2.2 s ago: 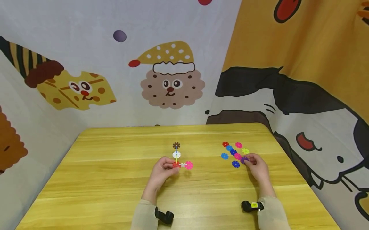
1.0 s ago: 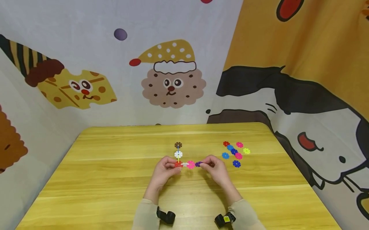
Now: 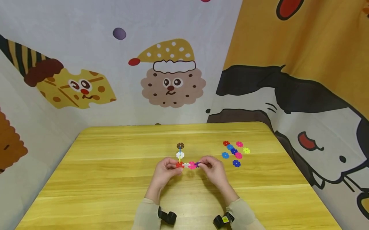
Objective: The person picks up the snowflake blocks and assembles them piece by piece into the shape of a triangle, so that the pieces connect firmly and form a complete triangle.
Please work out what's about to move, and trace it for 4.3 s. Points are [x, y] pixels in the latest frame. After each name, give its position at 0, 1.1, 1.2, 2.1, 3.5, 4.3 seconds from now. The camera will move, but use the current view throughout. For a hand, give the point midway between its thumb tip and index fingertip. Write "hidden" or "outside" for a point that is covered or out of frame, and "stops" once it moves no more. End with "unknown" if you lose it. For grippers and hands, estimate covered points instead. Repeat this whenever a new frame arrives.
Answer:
multicolored snowflake block assembly: [181, 161] [175, 159] [174, 159] [169, 159] stops
purple snowflake block: [198, 165] [193, 162] [192, 163] [187, 162] stops
dark blue snowflake block: [236, 163] [236, 163] [236, 163] hidden [223, 164] [206, 164]
left hand: [181, 168] [190, 163] [190, 163] [185, 163] stops
right hand: [200, 164] [196, 162] [195, 163] [233, 159] [228, 165] [208, 163]

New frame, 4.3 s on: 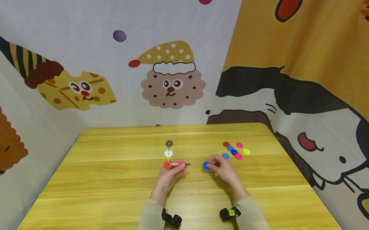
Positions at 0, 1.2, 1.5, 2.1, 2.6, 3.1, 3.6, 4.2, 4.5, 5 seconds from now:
dark blue snowflake block: [206, 165] [193, 166] [189, 166] stops
light blue snowflake block: [225, 156] [225, 156] [225, 156] [226, 156] [226, 156] [225, 157] [222, 162] [203, 165] [196, 165] [195, 166]
right hand: [208, 164] [195, 165] [192, 165] [211, 157] [229, 156] [228, 157] [224, 163] [204, 165] [199, 166] [198, 168]

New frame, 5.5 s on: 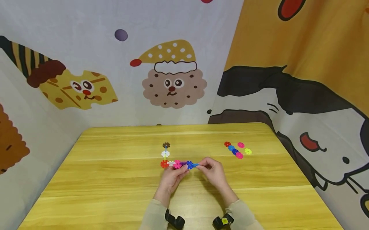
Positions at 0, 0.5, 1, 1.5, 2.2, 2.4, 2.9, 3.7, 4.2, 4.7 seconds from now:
multicolored snowflake block assembly: [166, 160] [170, 158] [181, 159] [181, 169] [181, 173] stops
purple snowflake block: [184, 164] [188, 161] [199, 162] [199, 169] [198, 173] stops
dark blue snowflake block: [190, 165] [194, 161] [205, 162] [204, 167] [204, 172] stops
light blue snowflake block: [195, 165] [200, 161] [211, 162] [210, 166] [209, 170] [209, 170] [210, 170] [210, 170] [209, 170] hidden
pink snowflake block: [239, 155] [239, 155] [239, 155] [239, 155] [239, 155] [239, 155] [239, 155] [227, 159] [198, 157] [186, 154]
left hand: [188, 165] [187, 166] [172, 157] [175, 152] [177, 155] stops
right hand: [199, 167] [203, 163] [215, 164] [214, 167] [216, 166] [230, 157] [242, 155] [229, 157] [200, 157] [188, 154]

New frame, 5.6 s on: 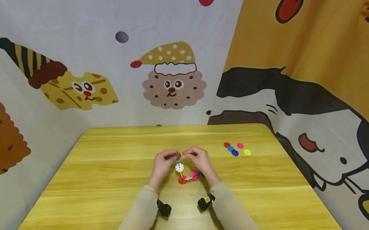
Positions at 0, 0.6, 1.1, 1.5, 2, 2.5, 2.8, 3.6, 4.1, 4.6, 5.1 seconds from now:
yellow snowflake block: [247, 152] [247, 152] [247, 152] [247, 152] [247, 152] [246, 154] [245, 156] [210, 159] [195, 154] [192, 154] [189, 154]
left hand: [178, 156] [184, 155] [183, 156] [183, 157] [185, 157] [185, 158] [185, 158] [186, 157] [186, 157] stops
right hand: [185, 155] [186, 154] [211, 152] [239, 154] [249, 152] [249, 155] [247, 157] [213, 158] [197, 153] [194, 153] [192, 153]

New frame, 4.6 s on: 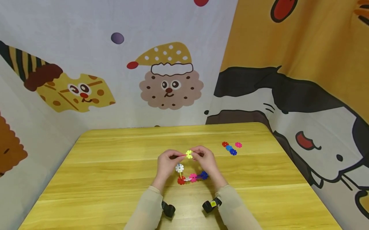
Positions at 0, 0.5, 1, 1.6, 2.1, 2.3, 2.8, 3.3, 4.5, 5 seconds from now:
dark blue snowflake block: [233, 152] [233, 152] [233, 152] [233, 152] [233, 152] [233, 151] [233, 153] [226, 159] [194, 155] [191, 154]
right hand: [192, 153] [190, 153] [190, 153] [228, 150] [236, 151] [235, 151] [235, 154] [228, 157] [196, 155] [194, 153]

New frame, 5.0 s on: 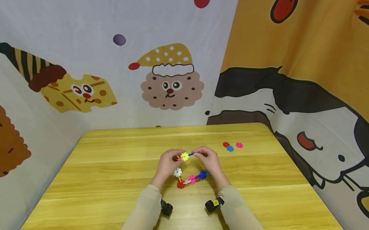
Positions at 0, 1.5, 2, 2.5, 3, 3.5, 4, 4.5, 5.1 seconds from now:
light blue snowflake block: [230, 148] [230, 148] [230, 148] [230, 148] [230, 148] [229, 152] [213, 153] [198, 154] [194, 154]
right hand: [195, 153] [193, 155] [218, 147] [233, 148] [232, 148] [232, 150] [215, 152] [199, 152] [196, 152]

